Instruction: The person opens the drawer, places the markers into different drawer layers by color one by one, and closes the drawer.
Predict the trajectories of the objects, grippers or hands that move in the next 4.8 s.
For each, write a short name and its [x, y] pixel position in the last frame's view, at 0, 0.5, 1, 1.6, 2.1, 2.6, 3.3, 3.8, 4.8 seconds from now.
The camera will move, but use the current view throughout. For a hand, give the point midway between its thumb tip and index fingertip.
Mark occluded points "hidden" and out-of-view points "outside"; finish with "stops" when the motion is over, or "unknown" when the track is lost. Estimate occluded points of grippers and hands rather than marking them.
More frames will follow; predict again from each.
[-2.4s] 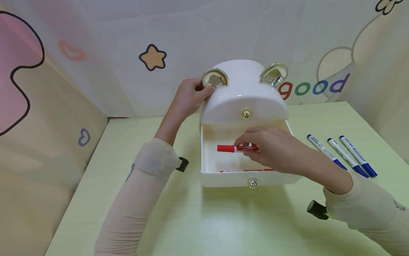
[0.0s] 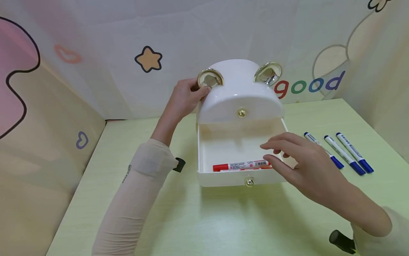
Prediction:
white rectangular drawer with gold knob: [246, 156] [246, 156] [246, 156] [247, 157] [247, 157] [247, 154] [245, 147] [242, 142] [240, 133]
right hand: [262, 155] [264, 167] [257, 180] [250, 182] [247, 182] [248, 179] [245, 160] [242, 154] [240, 140]

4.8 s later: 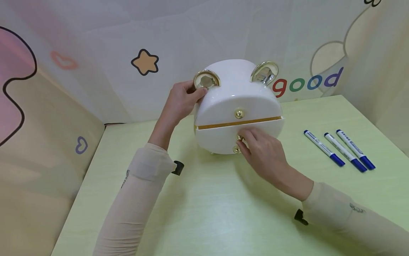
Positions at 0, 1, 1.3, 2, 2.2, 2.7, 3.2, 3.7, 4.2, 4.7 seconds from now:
right hand: [239, 140] [237, 137] [237, 137] [238, 137] [238, 137] [239, 144] [237, 150] [233, 151] stops

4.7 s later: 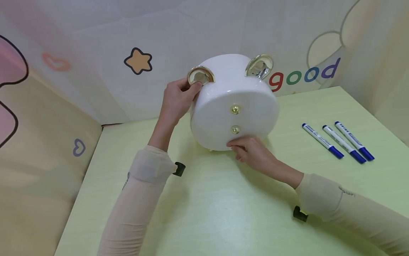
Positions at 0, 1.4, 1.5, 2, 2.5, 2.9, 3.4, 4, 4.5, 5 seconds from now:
white curved drawer with gold knob: [233, 144] [241, 158] [242, 160] [242, 163] stops
right hand: [231, 147] [241, 178] [241, 179] [241, 186] [241, 189] [246, 188] [259, 180] [280, 162] [297, 151] [309, 142]

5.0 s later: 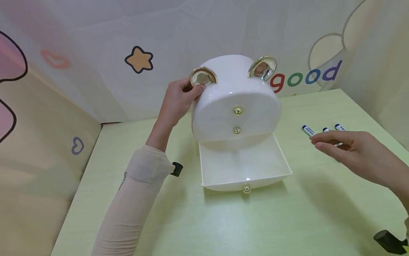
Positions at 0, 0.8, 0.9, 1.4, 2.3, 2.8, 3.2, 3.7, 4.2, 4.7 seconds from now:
blue-capped whiteboard marker: [311, 134] [311, 134] [311, 134] [311, 134] [311, 134] [311, 134] [317, 143] [317, 145] [317, 145] [320, 141]
right hand: [311, 144] [322, 129] [322, 128] [323, 128] [316, 134] stops

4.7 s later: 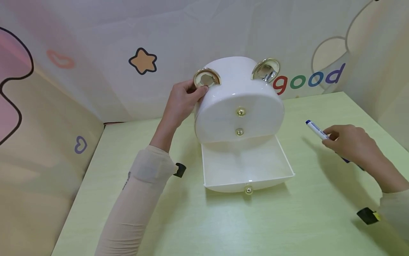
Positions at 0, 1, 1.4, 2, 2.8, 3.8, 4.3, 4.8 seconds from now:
blue-capped whiteboard marker: [328, 141] [319, 146] [314, 155] [305, 166] [283, 164] [255, 158] [250, 158] [238, 163]
right hand: [318, 138] [309, 143] [302, 151] [292, 160] [271, 159] [248, 154] [243, 155] [242, 154]

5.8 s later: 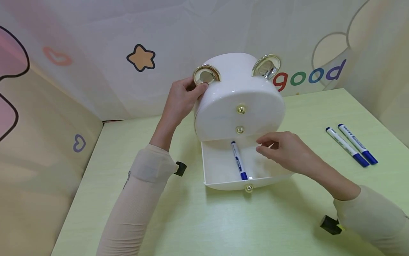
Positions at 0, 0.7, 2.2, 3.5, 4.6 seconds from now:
right hand: [255, 147] [280, 135] [324, 125] unknown

